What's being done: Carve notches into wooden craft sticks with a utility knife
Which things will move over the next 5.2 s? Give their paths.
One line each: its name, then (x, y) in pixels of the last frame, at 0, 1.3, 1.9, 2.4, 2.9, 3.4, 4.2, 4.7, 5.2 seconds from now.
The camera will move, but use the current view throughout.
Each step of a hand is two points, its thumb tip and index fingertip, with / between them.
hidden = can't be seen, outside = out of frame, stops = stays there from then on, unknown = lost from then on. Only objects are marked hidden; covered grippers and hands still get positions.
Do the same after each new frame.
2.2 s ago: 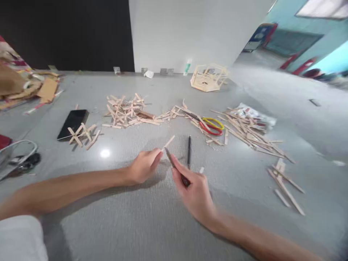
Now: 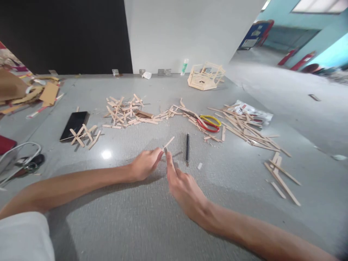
wooden craft stick: (169, 143) (167, 143) (170, 142) (159, 136) hidden hidden (170, 142) (171, 144) (171, 140)
yellow utility knife: (169, 161) (173, 166) (182, 155) (183, 156) (173, 158) (173, 159) (178, 152) (174, 157) (177, 150)
left hand: (163, 153)/(159, 161) (161, 153)/(156, 161) (163, 151)/(163, 154) (160, 137)/(157, 145) (159, 144)/(151, 153) (160, 151)/(153, 156) (163, 150)/(160, 158) (163, 150)/(158, 156) (163, 144)/(157, 154)
right hand: (177, 179)/(165, 156) (169, 168)/(164, 151) (179, 156)/(171, 145) (185, 158)/(175, 151) (185, 165)/(168, 153) (187, 171)/(169, 156) (178, 154)/(174, 154) (171, 156)/(172, 164) (175, 151)/(175, 157)

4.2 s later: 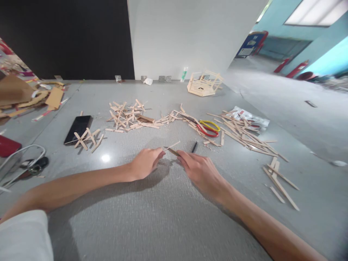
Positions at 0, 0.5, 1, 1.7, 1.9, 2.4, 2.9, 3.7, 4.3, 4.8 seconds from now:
wooden craft stick: (172, 146) (173, 148) (172, 144) (172, 144) (168, 137) (170, 140) (171, 136) (164, 127) (169, 154) (169, 155)
yellow utility knife: (179, 156) (176, 161) (179, 153) (181, 154) (171, 152) (178, 152) (172, 156) (204, 141) (175, 164) (176, 164)
left hand: (165, 153)/(161, 161) (165, 154)/(160, 160) (164, 148)/(159, 158) (164, 151)/(158, 156) (160, 146)/(156, 150) (163, 143)/(159, 152) (160, 145)/(157, 147) (158, 133)/(154, 157) (162, 154)/(160, 164) (160, 155)/(159, 164)
right hand: (179, 158)/(175, 157) (172, 159)/(174, 167) (176, 155)/(177, 160) (180, 156)/(180, 161) (172, 151)/(172, 157) (175, 154)/(174, 160) (168, 155)/(168, 159) (202, 151)/(201, 136) (195, 173)/(175, 159) (193, 174)/(176, 160)

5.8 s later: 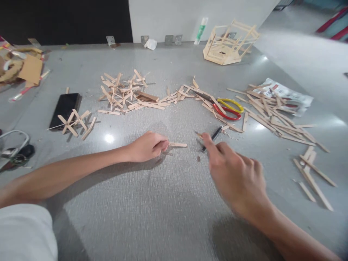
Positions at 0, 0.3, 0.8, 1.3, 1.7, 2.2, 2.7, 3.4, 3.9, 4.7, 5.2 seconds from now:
yellow utility knife: (203, 138) (187, 152) (184, 153) (184, 152) (184, 153) (184, 153) (184, 153) (182, 151) (183, 153) stops
right hand: (221, 154)/(206, 135) (212, 163)/(188, 147) (209, 162)/(185, 147) (209, 163)/(185, 147) (209, 162)/(186, 147) (208, 160)/(185, 149) (210, 160)/(186, 148) (204, 160)/(184, 148) (206, 162)/(186, 148) (208, 155)/(186, 147) (207, 156)/(186, 146)

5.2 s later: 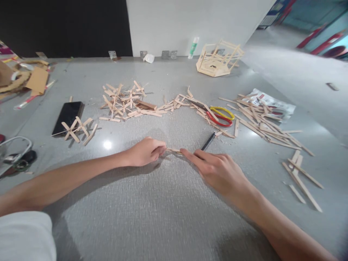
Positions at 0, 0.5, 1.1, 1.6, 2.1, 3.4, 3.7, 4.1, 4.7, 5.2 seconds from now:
wooden craft stick: (172, 149) (173, 149) (173, 150) (173, 149) (172, 150) (173, 151) (172, 148) (170, 145) (166, 137) (173, 142)
yellow utility knife: (182, 156) (182, 156) (182, 156) (182, 156) (181, 156) (178, 160) (188, 154) (171, 156) (173, 147) (181, 158)
left hand: (160, 151)/(157, 158) (161, 150)/(157, 158) (160, 151)/(158, 157) (163, 149)/(158, 158) (160, 150)/(156, 157) (164, 152)/(160, 159) (162, 153)/(160, 158) (162, 151)/(159, 157) (158, 145)/(157, 149) (158, 152)/(163, 152)
right hand: (203, 161)/(183, 151) (205, 161)/(183, 151) (204, 162)/(183, 152) (204, 164)/(183, 151) (203, 165)/(182, 151) (197, 171)/(181, 155) (198, 156)/(180, 148) (185, 168)/(177, 156) (184, 154)/(171, 141) (180, 156)/(182, 167)

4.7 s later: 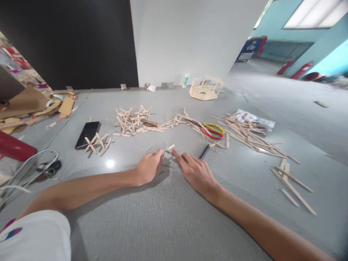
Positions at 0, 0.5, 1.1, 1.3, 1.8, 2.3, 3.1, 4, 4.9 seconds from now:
wooden craft stick: (169, 149) (175, 153) (177, 153) (179, 158) (179, 157) (181, 158) (176, 151) (181, 158) (178, 152)
yellow utility knife: (175, 157) (182, 164) (185, 163) (188, 164) (190, 164) (192, 165) (182, 164) (191, 164) (183, 167)
left hand: (163, 155)/(162, 160) (163, 162)/(167, 162) (167, 164)/(167, 166) (168, 166)/(169, 168) (170, 167)/(170, 167) (170, 168)/(171, 168) (167, 163)/(168, 162) (170, 167)/(171, 168) (169, 159)/(167, 165)
right hand: (185, 163)/(173, 152) (181, 162)/(183, 173) (182, 165)/(188, 176) (187, 164)/(193, 174) (188, 164)/(194, 174) (190, 165)/(197, 174) (179, 159)/(185, 172) (189, 164)/(198, 175) (179, 163)/(179, 169)

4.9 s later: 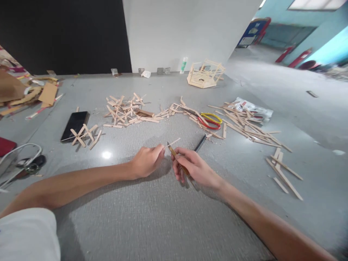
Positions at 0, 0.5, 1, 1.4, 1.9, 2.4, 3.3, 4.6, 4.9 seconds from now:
wooden craft stick: (172, 143) (173, 143) (175, 145) (173, 143) (173, 143) (176, 152) (166, 133) (177, 153) (172, 140)
yellow utility knife: (177, 159) (177, 153) (180, 152) (178, 151) (178, 152) (185, 156) (179, 153) (186, 180) (193, 150)
left hand: (164, 151)/(161, 157) (164, 151)/(164, 154) (164, 155)/(166, 156) (165, 153)/(165, 155) (164, 153)/(165, 155) (165, 162)/(167, 162) (156, 139)/(160, 148) (166, 153)/(163, 162) (161, 142)/(160, 153)
right hand: (173, 155)/(173, 162) (173, 149)/(176, 161) (179, 150)/(185, 161) (175, 149)/(181, 160) (176, 149)/(181, 161) (183, 156)/(192, 164) (183, 149)/(176, 160) (179, 178)/(172, 167) (188, 150)/(181, 144)

